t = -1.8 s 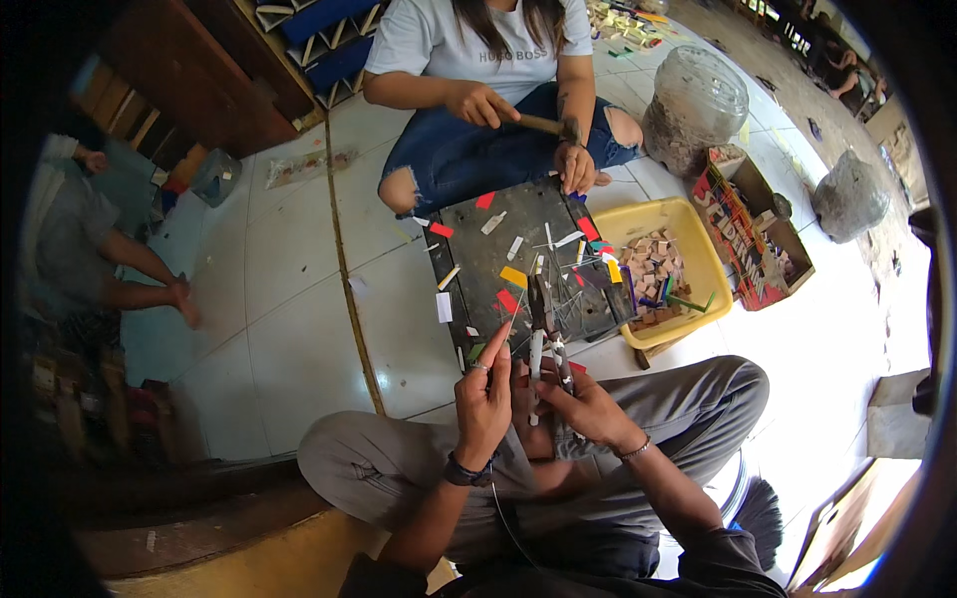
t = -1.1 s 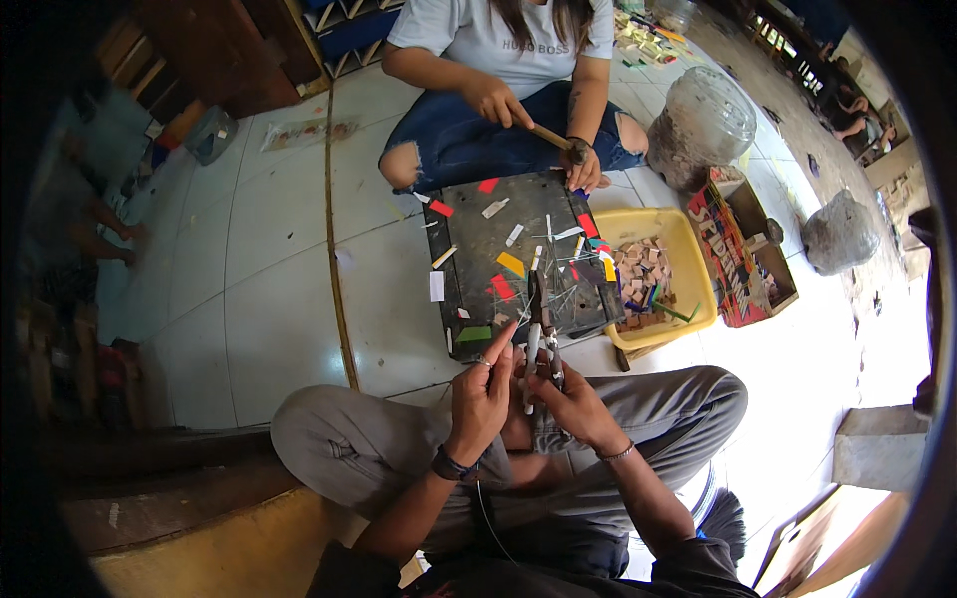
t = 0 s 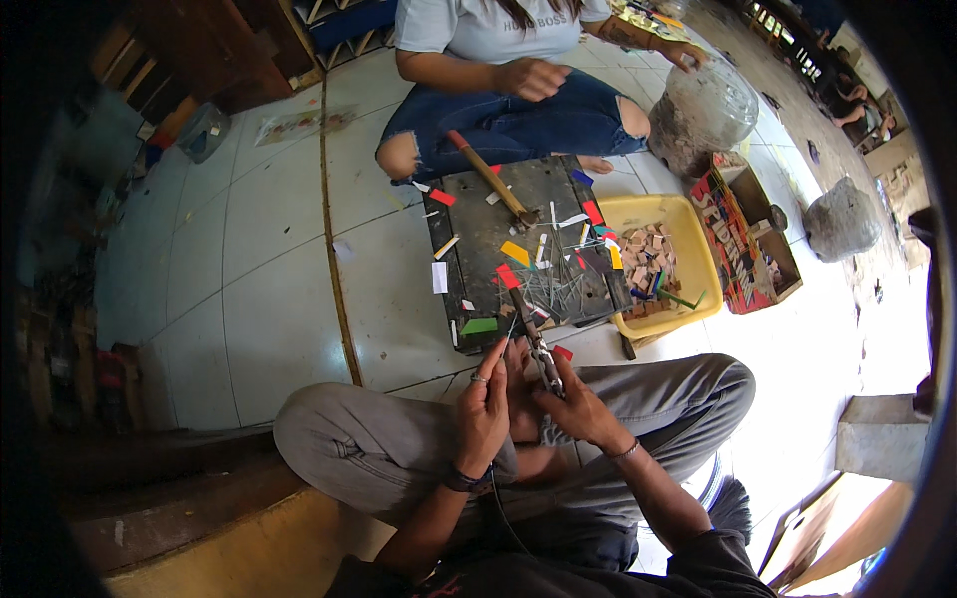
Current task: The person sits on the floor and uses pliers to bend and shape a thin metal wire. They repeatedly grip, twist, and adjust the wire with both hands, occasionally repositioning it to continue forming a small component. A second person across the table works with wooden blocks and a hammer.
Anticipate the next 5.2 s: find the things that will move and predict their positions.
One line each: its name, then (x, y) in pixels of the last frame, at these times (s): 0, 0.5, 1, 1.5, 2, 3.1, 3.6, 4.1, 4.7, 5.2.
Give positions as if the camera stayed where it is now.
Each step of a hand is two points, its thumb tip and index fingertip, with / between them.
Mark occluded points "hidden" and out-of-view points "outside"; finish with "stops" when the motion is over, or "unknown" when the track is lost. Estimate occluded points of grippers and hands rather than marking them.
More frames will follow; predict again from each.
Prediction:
metal pliers: (537, 344) (536, 344) (535, 345) (534, 344) (534, 343) (672, 334) (583, 293) (558, 269) (555, 358) (540, 342)
long thin metal wire: (490, 437) (492, 439) (495, 440) (497, 444) (502, 446) (509, 425) (514, 426) (509, 418) (491, 427) (487, 438)
left hand: (501, 365)/(504, 342) (503, 366)/(504, 338) (506, 368)/(506, 339) (508, 370)/(507, 340) (505, 368)/(505, 341) (509, 369)/(516, 342) (527, 385)/(532, 359) (516, 394)/(517, 367) (500, 363)/(497, 335) (507, 371)/(507, 341)
right hand: (541, 394)/(549, 356) (544, 394)/(550, 351) (538, 399)/(534, 381) (537, 380)/(547, 377) (536, 387)/(544, 377) (642, 372)/(639, 357) (551, 332)/(546, 339) (524, 310)/(523, 314) (553, 391)/(556, 372) (536, 380)/(540, 368)

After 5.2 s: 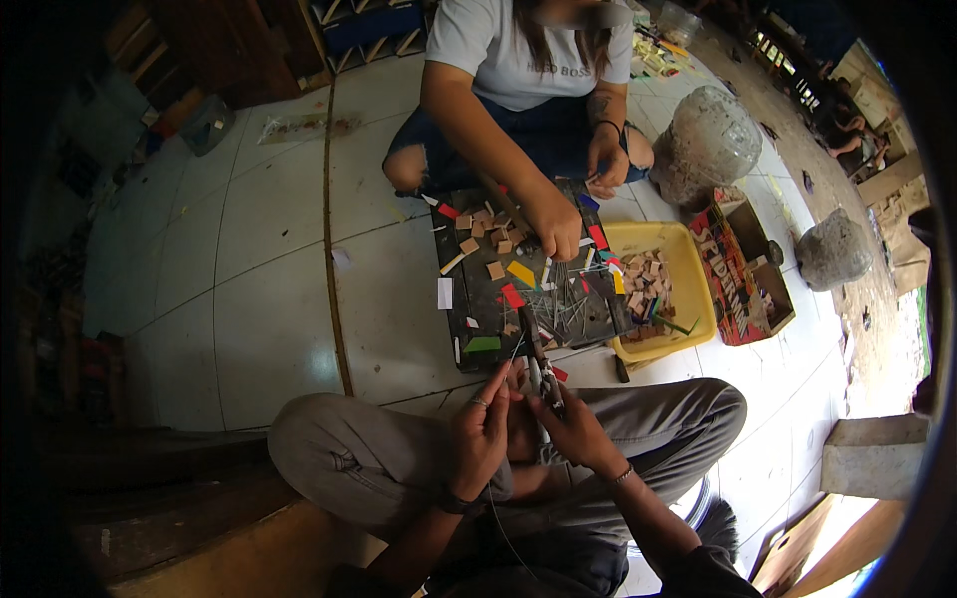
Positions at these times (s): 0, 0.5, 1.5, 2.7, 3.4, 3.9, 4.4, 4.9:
metal pliers: (540, 363) (534, 365) (533, 366) (532, 353) (526, 341) (513, 386) stops
left hand: (508, 390)/(508, 361) (504, 393)/(505, 365) (505, 394)/(506, 364) (500, 390)/(494, 359) (472, 381)/(475, 362) (470, 376)/(471, 354) (474, 378)/(476, 356) (477, 379)/(477, 360)
right hand: (536, 400)/(538, 388) (530, 398)/(537, 386) (530, 404)/(533, 390) (533, 385)/(547, 378) (530, 383)/(527, 360) (512, 420)/(516, 410) (506, 419)/(508, 393) (508, 419)/(513, 386)

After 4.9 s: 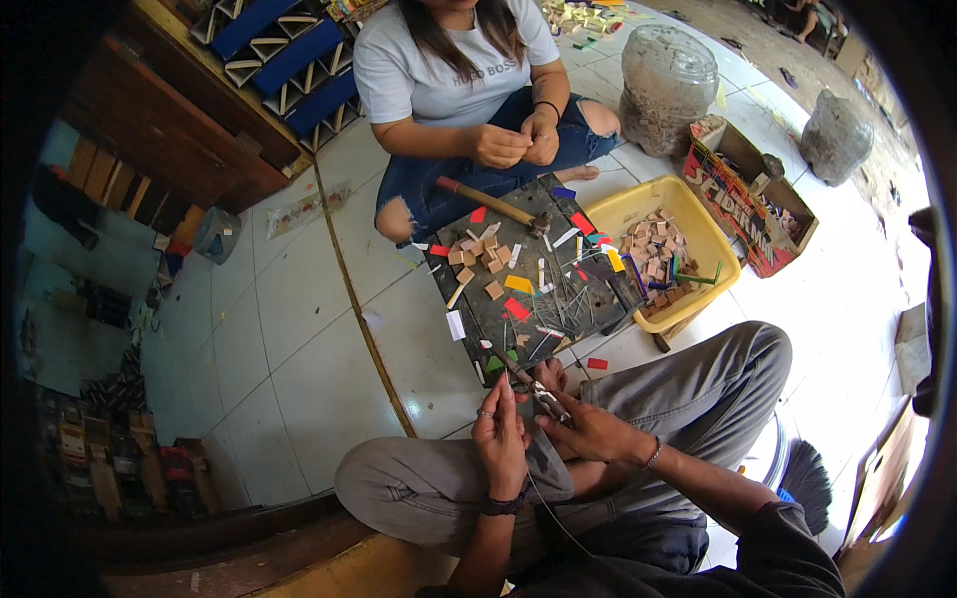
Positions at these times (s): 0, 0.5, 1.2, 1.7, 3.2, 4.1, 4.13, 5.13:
metal pliers: (540, 392) (540, 390) (550, 386) (549, 369) (557, 394) (555, 391) stops
right hand: (544, 423)/(548, 390) (546, 420)/(549, 388) (549, 407)/(560, 385) (550, 392)/(556, 366) (552, 429)/(556, 416) (549, 423)/(556, 401) (549, 423)/(557, 401) (546, 408)/(559, 399)

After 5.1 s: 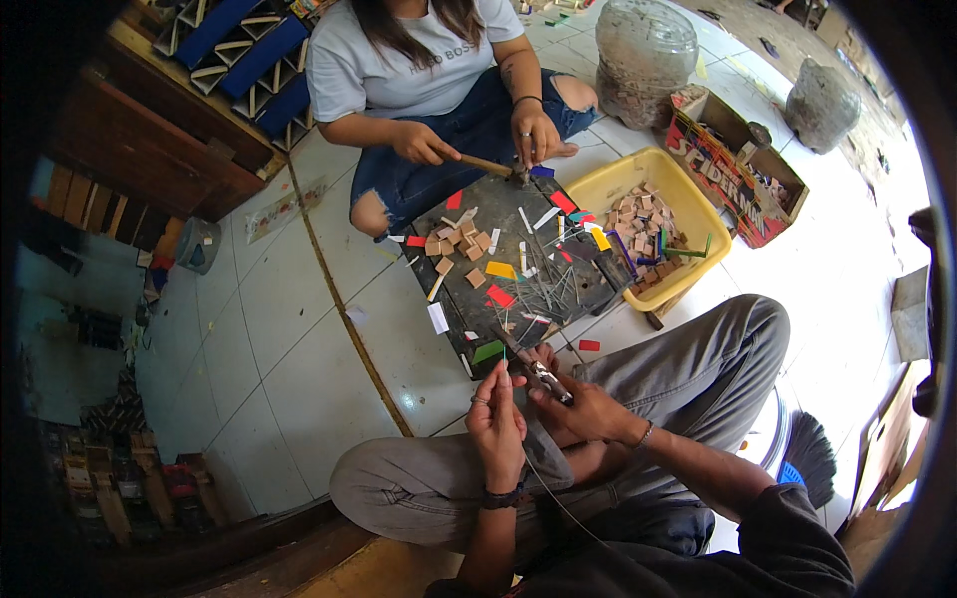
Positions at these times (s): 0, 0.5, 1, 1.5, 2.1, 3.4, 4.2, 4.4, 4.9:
right hand: (538, 397)/(552, 385) (536, 389)/(549, 370) (538, 423)/(542, 394) (538, 420)/(541, 395) (541, 392)/(543, 380) (543, 413)/(543, 384) (536, 402)/(549, 388) (532, 398)/(544, 380) (547, 419)/(552, 397)

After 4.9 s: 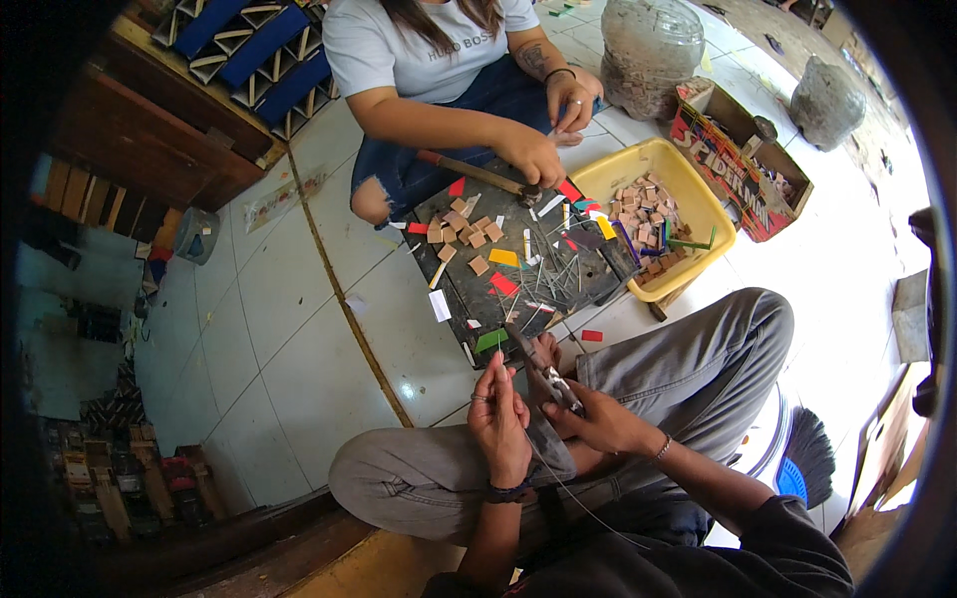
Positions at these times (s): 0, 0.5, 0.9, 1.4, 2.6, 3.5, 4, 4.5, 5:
metal pliers: (550, 378) (549, 387) (545, 388) (547, 359) (549, 357) (543, 369) (541, 368) (535, 368) (539, 347)
right hand: (550, 410)/(554, 388) (548, 420)/(552, 388) (545, 420)/(548, 392) (543, 389)/(553, 370) (557, 400)/(550, 376) (547, 404)/(550, 374) (537, 392)/(550, 381) (534, 391)/(546, 375) (540, 380)/(545, 346)

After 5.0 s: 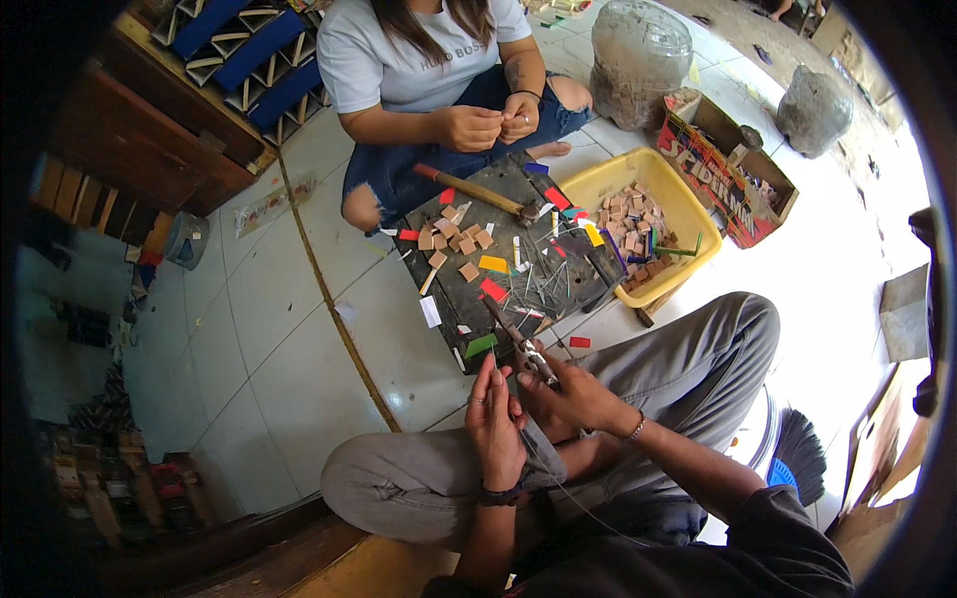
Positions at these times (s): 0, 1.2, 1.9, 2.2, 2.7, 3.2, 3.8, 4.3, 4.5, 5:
metal pliers: (528, 353) (519, 306) (554, 340) (567, 374) (558, 363) (559, 364) (559, 365) (562, 367) (563, 369) (554, 364)
long thin metal wire: (532, 448) (538, 444) (562, 438) (562, 441) stops
left hand: (499, 377)/(487, 355) (506, 389)/(512, 370) (528, 388)/(526, 361) (532, 386)/(533, 362) (535, 385)/(537, 362) (531, 385)/(536, 359) stops
right hand: (530, 385)/(533, 352) (513, 343)/(509, 342) (560, 374)/(559, 358) (571, 403)/(568, 385) (565, 401)/(563, 381) (565, 399)/(561, 373) (563, 400)/(561, 369) (565, 403)/(566, 367) (565, 403)/(566, 370) (555, 393)/(555, 383)

